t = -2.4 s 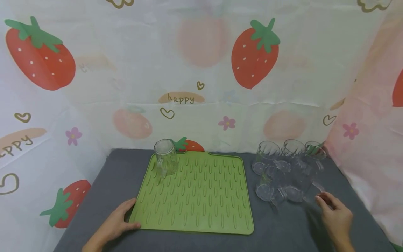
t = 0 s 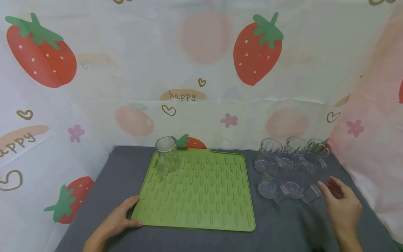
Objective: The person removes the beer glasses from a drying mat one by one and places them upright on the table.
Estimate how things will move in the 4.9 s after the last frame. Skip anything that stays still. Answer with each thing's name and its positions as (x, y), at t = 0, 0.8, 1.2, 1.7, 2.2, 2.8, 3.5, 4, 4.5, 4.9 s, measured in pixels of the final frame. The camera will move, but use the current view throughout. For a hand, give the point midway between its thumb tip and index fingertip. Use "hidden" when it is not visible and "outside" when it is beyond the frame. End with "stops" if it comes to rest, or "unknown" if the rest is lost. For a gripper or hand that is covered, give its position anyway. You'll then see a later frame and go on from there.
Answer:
right hand: (313, 174) (252, 152) (230, 150) (201, 152) (185, 153) (167, 162) (161, 165) (161, 165) (166, 163) (172, 159)

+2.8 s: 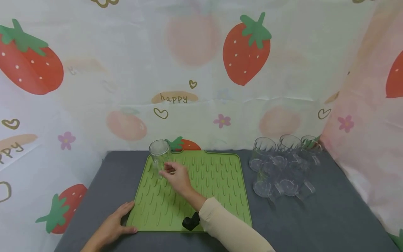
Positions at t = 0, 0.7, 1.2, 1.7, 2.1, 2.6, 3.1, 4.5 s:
clear beer glass with handle: (161, 157) (161, 157) (161, 157) (160, 158) (164, 158) (165, 159) (164, 160) (199, 158)
right hand: (161, 165) (155, 168) (156, 169) (160, 166) (166, 162) (171, 161) (172, 162) (211, 162)

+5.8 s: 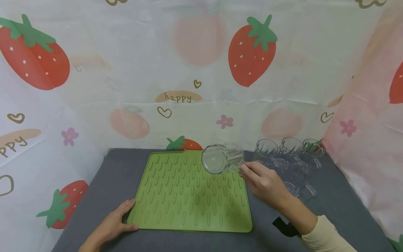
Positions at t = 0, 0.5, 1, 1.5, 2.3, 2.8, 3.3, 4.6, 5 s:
clear beer glass with handle: (222, 158) (224, 158) (221, 159) (219, 160) (216, 163) (214, 165) (215, 166) (210, 168) (211, 170)
left hand: (140, 207) (142, 193) (156, 168) (177, 151) (207, 145) (211, 150) (211, 150) (202, 157) (202, 161)
right hand: (233, 168) (236, 168) (234, 170) (234, 170) (230, 174) (228, 176) (228, 176) (235, 163) (234, 163)

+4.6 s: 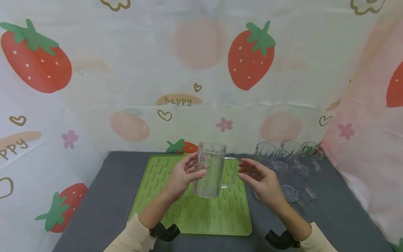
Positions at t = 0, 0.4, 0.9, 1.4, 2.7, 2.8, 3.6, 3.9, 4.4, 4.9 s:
clear beer glass with handle: (210, 170) (211, 173) (211, 176) (211, 176) (224, 164) (230, 160) (279, 145) (293, 145) (316, 147) (331, 154)
left hand: (202, 159) (202, 163) (201, 166) (200, 166) (199, 170) (193, 171) (155, 185) (149, 188) (144, 197) (142, 205)
right hand: (235, 165) (234, 166) (230, 168) (229, 168) (244, 163) (249, 160) (293, 152) (307, 154) (328, 157) (342, 165)

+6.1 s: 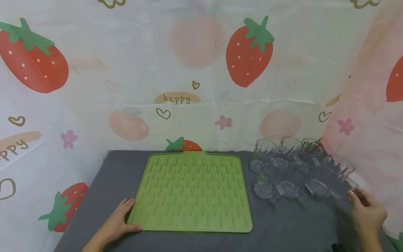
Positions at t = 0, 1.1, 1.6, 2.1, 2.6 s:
clear beer glass with handle: (329, 176) (320, 182) stops
right hand: (338, 183) (327, 190) (326, 190) (342, 185) (330, 174)

